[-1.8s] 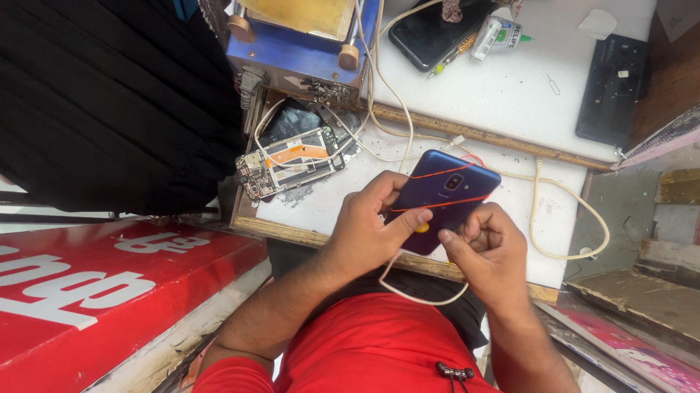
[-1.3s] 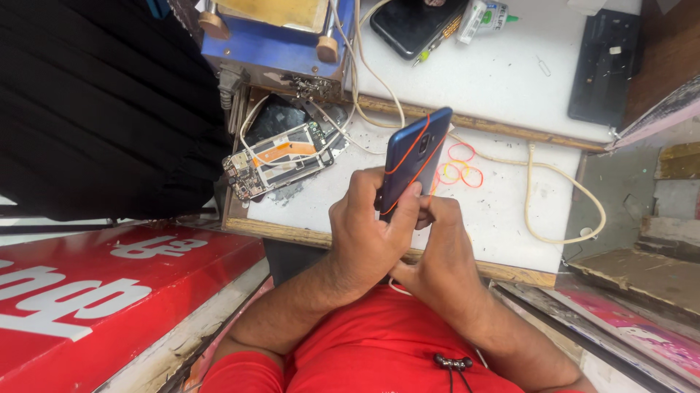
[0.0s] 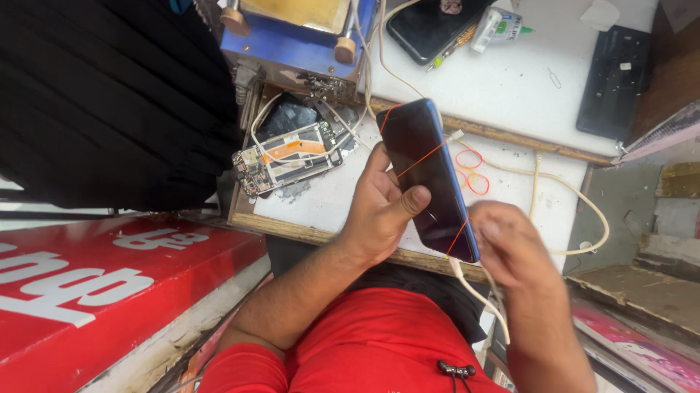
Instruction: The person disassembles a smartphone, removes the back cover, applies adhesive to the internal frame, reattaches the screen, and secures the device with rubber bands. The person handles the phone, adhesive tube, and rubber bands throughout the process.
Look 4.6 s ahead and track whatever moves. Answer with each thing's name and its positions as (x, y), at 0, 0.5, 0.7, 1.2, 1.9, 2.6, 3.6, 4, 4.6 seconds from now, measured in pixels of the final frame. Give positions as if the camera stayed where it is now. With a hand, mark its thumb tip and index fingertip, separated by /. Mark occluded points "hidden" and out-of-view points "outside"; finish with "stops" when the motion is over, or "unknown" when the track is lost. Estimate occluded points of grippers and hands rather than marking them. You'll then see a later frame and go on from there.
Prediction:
blue smartphone: (429, 178) (424, 191) (428, 189) (428, 180) (438, 183) (446, 198) (448, 217) (457, 201) (455, 202)
orange rubber band: (421, 159) (410, 161) (420, 176) (430, 178) (447, 169) (450, 196) (452, 221) (455, 199) (453, 209)
white charging cable: (487, 300) (480, 321) (482, 303) (449, 281) (392, 293) (383, 281) (331, 231) (315, 230) (330, 230)
left hand: (424, 194)/(411, 138) (409, 205)/(415, 152) (427, 200)/(418, 153) (436, 197)/(414, 149) (418, 175)/(426, 150) (419, 186)/(414, 165) (440, 213)/(443, 175) (425, 203)/(432, 180) (459, 253)/(436, 157)
right hand: (481, 228)/(462, 233) (454, 205)/(435, 212) (483, 232)/(467, 230) (477, 240)/(486, 226) (456, 230)/(451, 196) (446, 240)/(443, 212) (468, 215)/(474, 198) (492, 199)/(497, 168) (493, 207)/(485, 176)

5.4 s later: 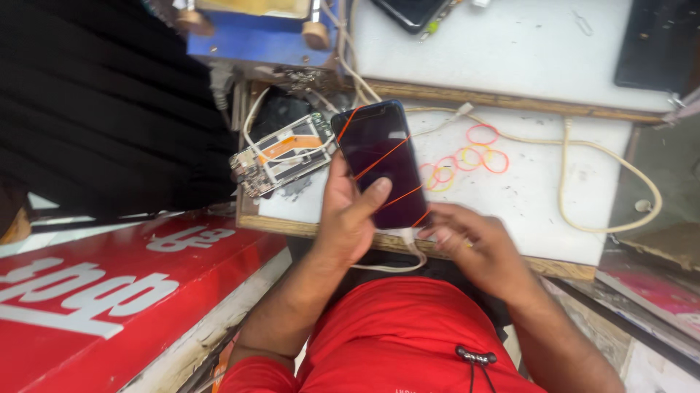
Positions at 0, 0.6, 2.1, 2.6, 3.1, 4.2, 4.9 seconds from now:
blue smartphone: (381, 164) (367, 189) (373, 183) (400, 213) (423, 229) (416, 225) (433, 230)
orange rubber band: (382, 157) (370, 186) (376, 175) (409, 206) (438, 233) (434, 226) (441, 227)
yellow rubber band: (440, 181) (440, 181) (434, 188) (473, 192) (464, 196) (451, 204) (448, 188)
white charging cable: (388, 269) (370, 267) (355, 264) (386, 148) (388, 163) (386, 161) (367, 264)
left hand: (391, 183)/(368, 132) (301, 191)/(401, 173) (327, 188)/(403, 158) (377, 205)/(438, 187) (423, 222)/(442, 191) (422, 223)/(432, 189) (417, 232)/(423, 196)
right hand: (441, 228)/(428, 207) (399, 264)/(392, 256) (447, 197)/(451, 190) (489, 184)/(481, 185) (480, 192)/(474, 194) (451, 215)/(460, 185) (471, 201)/(467, 178)

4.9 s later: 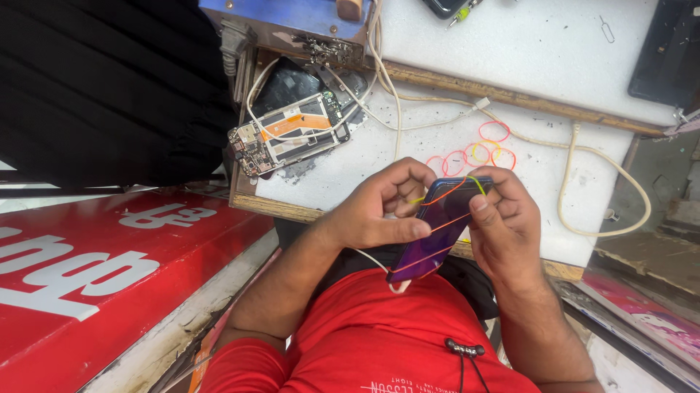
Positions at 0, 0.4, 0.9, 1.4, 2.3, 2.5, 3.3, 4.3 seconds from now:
blue smartphone: (440, 226) (453, 210) (486, 168) (499, 168) (503, 169) (501, 182) (520, 153) (485, 177)
orange rubber band: (447, 223) (448, 211) (477, 166) (496, 175) (503, 178) (499, 185) (516, 161) (486, 175)
yellow rubber band: (465, 183) (473, 169) (464, 174) (485, 168) (493, 172) (484, 201) (519, 154) (490, 168)
white charging cable: (370, 258) (373, 252) (403, 171) (378, 194) (378, 196) (395, 179) (388, 185) (391, 186)
left hand: (426, 227)/(433, 190) (433, 207)/(423, 197) (448, 251)/(437, 233) (471, 230)/(476, 211) (474, 239)/(463, 191) (459, 259)/(461, 215) (438, 211)/(435, 157) (426, 234)/(434, 174)
right hand: (479, 199)/(475, 175) (467, 195)/(472, 166) (505, 158)/(527, 148) (533, 203)/(523, 135) (507, 192)/(509, 139) (507, 196)/(475, 160) (499, 172)/(519, 143) (547, 159)/(529, 141)

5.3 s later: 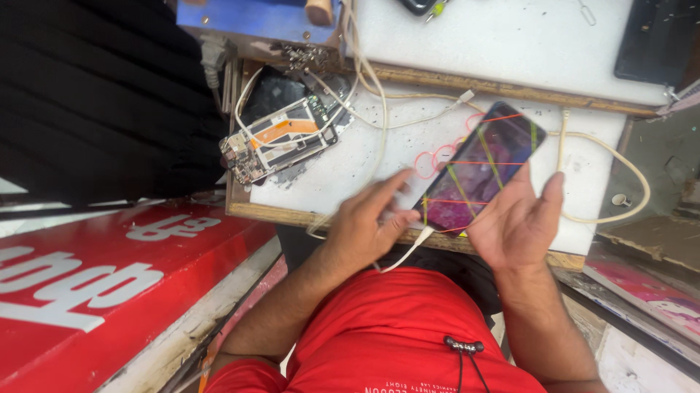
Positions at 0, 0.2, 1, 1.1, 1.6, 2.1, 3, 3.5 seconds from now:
blue smartphone: (481, 167) (487, 169) (458, 180) (449, 179) (452, 179) (457, 179) (450, 184) (455, 181)
orange rubber band: (485, 164) (492, 164) (460, 176) stops
yellow rubber band: (491, 164) (497, 160) (465, 171) (454, 172) (452, 172) (456, 170) (453, 175) (457, 171)
white charging cable: (374, 169) (301, 203) (114, 210) (131, 191) (245, 132) stops
left hand: (413, 215)/(403, 168) (373, 195)/(354, 158) (126, 218)/(118, 203) (140, 190)/(121, 170) (433, 250)/(435, 217) (412, 206)/(407, 166) (421, 183)/(415, 138) (395, 208)/(390, 203)
right hand: (565, 174)/(502, 124) (570, 178)/(512, 124) (536, 181)/(475, 136) (514, 183)/(463, 139) (490, 193)/(463, 140) (516, 180)/(470, 142) (510, 181)/(464, 145) (515, 177)/(472, 145)

